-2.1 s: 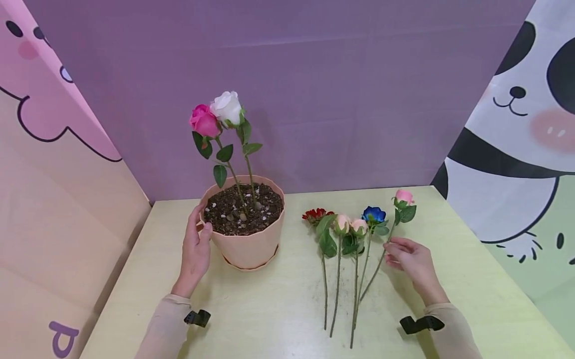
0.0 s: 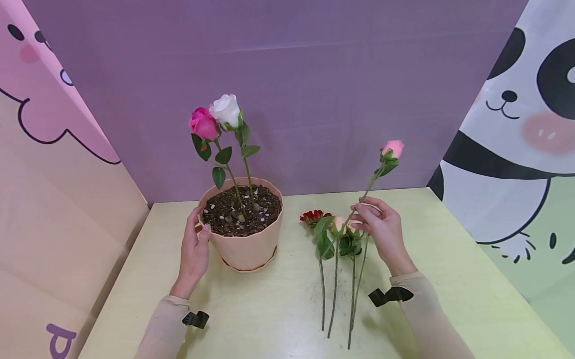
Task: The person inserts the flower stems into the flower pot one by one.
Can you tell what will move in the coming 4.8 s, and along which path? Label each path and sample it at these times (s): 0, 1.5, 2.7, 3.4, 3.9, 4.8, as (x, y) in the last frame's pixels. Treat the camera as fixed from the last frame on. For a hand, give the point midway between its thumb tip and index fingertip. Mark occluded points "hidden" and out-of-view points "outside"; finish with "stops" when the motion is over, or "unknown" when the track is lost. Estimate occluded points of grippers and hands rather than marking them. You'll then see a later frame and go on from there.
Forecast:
light pink rose: (367, 193) (326, 155) (239, 160) (238, 159) (227, 160) (227, 163)
right hand: (365, 202) (316, 171) (256, 190) (254, 191) (253, 193) (270, 191)

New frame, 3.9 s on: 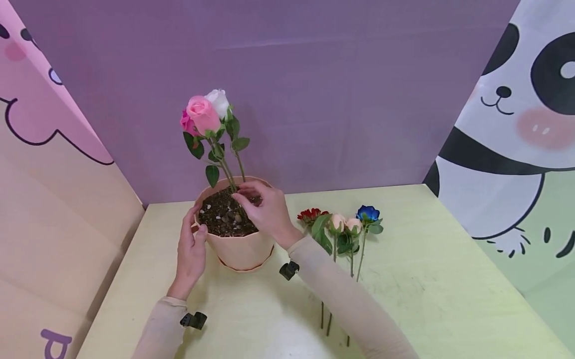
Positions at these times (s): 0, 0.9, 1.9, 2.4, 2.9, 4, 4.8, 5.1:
right hand: (249, 192) (267, 190) (321, 207) (354, 224) (373, 239) (370, 245) (372, 240) (371, 237)

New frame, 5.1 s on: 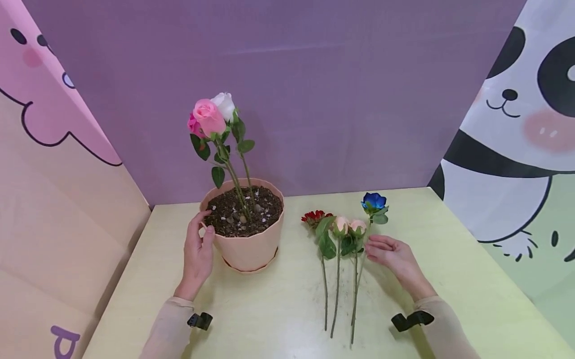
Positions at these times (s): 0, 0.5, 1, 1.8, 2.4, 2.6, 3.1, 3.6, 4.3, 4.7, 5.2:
blue rose: (367, 239) (367, 231) (364, 218) (347, 191) (336, 175) (333, 170) (327, 148) (310, 138) (271, 137) (256, 150) (253, 150)
right hand: (376, 239) (376, 230) (372, 216) (356, 191) (344, 175) (342, 169) (331, 152) (314, 144) (278, 157) (270, 168) (266, 174)

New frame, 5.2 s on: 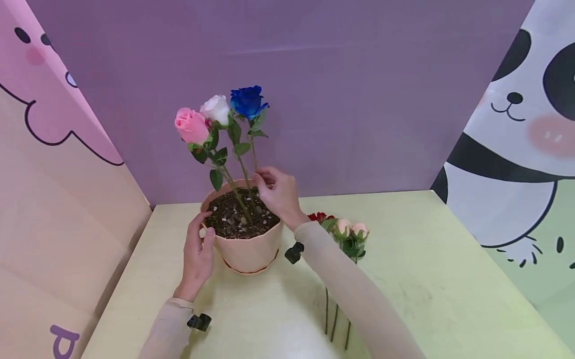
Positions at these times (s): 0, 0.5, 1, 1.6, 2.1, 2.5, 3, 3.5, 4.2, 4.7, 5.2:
peach rose: (357, 259) (357, 259) (357, 259) (357, 259) (357, 259) (357, 259) (357, 259) (357, 259) (357, 259) (349, 278) (350, 274)
right hand: (267, 176) (266, 174) (270, 175) (291, 182) (308, 194) (320, 207) (335, 219) (360, 240) (363, 259) stops

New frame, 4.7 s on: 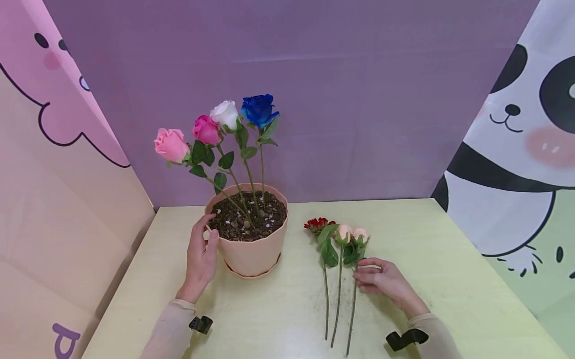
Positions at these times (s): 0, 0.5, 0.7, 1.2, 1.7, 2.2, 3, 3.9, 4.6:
peach rose: (356, 275) (358, 271) (358, 268) (361, 262) (357, 244) (352, 226) (353, 186) (311, 157) (285, 162)
right hand: (363, 267) (364, 263) (366, 260) (372, 249) (367, 237) (362, 223) (361, 185) (317, 167) (288, 182)

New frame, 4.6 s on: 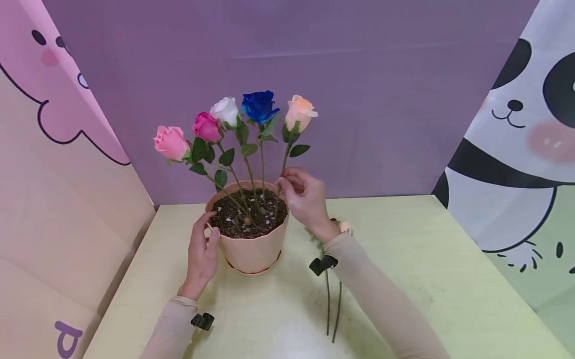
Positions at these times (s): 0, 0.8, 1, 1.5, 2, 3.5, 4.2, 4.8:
peach rose: (286, 160) (247, 164) stops
peach rose: (341, 286) (341, 286) (341, 286) (341, 286) (341, 286) (341, 286) (341, 286) (343, 270)
right hand: (289, 179) (264, 188) (265, 188) (267, 192) (296, 192) (357, 244) (351, 256) (349, 263)

